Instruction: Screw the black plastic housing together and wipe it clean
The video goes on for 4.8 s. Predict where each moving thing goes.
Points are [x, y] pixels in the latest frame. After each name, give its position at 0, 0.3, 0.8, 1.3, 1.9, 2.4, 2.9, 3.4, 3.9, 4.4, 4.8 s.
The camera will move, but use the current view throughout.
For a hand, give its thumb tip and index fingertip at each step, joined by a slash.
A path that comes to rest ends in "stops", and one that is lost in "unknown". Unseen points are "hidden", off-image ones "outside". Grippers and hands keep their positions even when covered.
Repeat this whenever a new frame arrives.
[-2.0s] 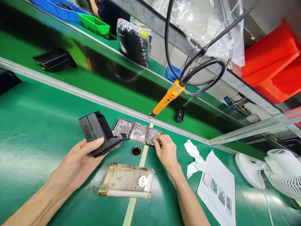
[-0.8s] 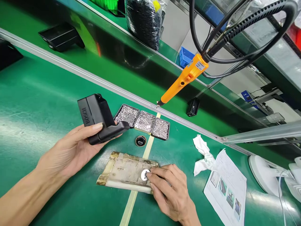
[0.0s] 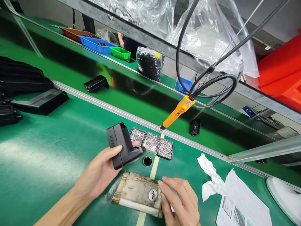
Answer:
black plastic housing: [123, 146] [143, 164] [162, 174] [158, 189] [152, 196] [153, 194] [154, 196] stops
left hand: [122, 145]/[130, 143] [141, 162]/[147, 153] [150, 172]/[150, 149] [141, 193]/[144, 168] [132, 206]/[141, 177] [133, 202]/[141, 178] [134, 203]/[141, 179] [152, 144]/[152, 145] [156, 140]/[151, 142] [152, 140]/[148, 143] [150, 141]/[146, 143]
right hand: [166, 191]/[159, 185] [154, 185]/[142, 169] [175, 187]/[174, 166] [171, 209]/[176, 180] [164, 216]/[169, 189] [169, 222]/[171, 187] [168, 219]/[170, 188] [186, 183]/[178, 175] [182, 178]/[175, 174] [179, 178]/[172, 174] [177, 178]/[171, 175]

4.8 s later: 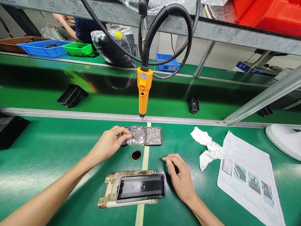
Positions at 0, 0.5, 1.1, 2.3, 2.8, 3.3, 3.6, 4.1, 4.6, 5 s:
orange electric screwdriver: [144, 90] [144, 90] [144, 90] [144, 90] [144, 90] [144, 90] [144, 90] [149, 110] [143, 120] [136, 125]
small metal washer: hidden hidden [133, 186] [143, 186] stops
small metal clip: hidden hidden hidden hidden hidden [118, 134] [124, 147] [128, 155] [130, 160] [127, 160]
left hand: [130, 135]/[129, 137] [132, 170]/[131, 178] [117, 204]/[134, 186] [107, 156]/[113, 151] [122, 135]/[122, 136] [116, 131]/[117, 136] [121, 148]/[126, 148] [124, 156]/[129, 159] [129, 160]/[128, 156] [126, 161]/[126, 159]
right hand: [168, 160]/[162, 160] [168, 160]/[161, 159] [168, 160]/[161, 160] [167, 160]/[161, 159] [167, 160]/[161, 159] [170, 157]/[164, 158] [153, 116]/[157, 108] [137, 112]/[144, 100] [131, 113]/[129, 120] [117, 122]/[120, 128]

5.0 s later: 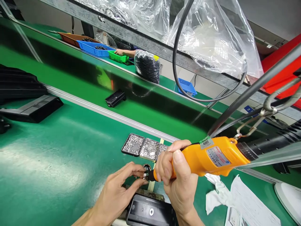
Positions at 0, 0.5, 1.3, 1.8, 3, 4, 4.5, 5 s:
orange electric screwdriver: [200, 159] [197, 161] [192, 154] [171, 152] [216, 174] [202, 223] [183, 211] [154, 204]
small metal clip: [145, 176] [146, 179] [146, 171] [142, 164] [149, 188] [137, 212] [136, 205] [135, 199]
left hand: [144, 177]/[145, 174] [143, 178]/[148, 171] [137, 194]/[141, 180] [142, 217]/[150, 197] [145, 225]/[149, 199] [145, 225]/[150, 200] outside/[150, 197] outside/[151, 196]
right hand: [176, 147]/[172, 151] [175, 149]/[172, 152] [173, 144]/[172, 149] [156, 146]/[158, 150] [198, 156]/[190, 163] [181, 202]/[173, 203] [180, 209]/[171, 200] [161, 223]/outside

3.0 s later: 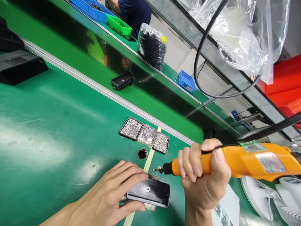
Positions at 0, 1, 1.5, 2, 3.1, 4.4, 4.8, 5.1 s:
black plastic housing: [147, 191] [146, 192] [146, 190] [144, 188] [161, 188] [132, 153] stops
orange electric screwdriver: [230, 163] [219, 201] [201, 191] [171, 183] [187, 109] stops
white wiping cloth: [210, 180] [210, 180] [210, 180] [210, 180] [210, 180] [143, 160] [143, 161] [142, 163]
small metal clip: [159, 169] [148, 189] [146, 183] [144, 178] hidden hidden hidden hidden
left hand: [143, 200]/[148, 179] [142, 200]/[149, 180] [143, 202]/[149, 178] [143, 202]/[151, 177] [156, 191]/[159, 166] [131, 142]/[136, 141] [132, 143]/[138, 142] [132, 143]/[138, 143]
right hand: [212, 145]/[204, 151] [192, 183]/[185, 184] [192, 189]/[183, 181] [178, 200]/[180, 206] [213, 164]/[209, 158] [142, 165]/[136, 160] [143, 168]/[137, 164] [145, 171]/[139, 167]

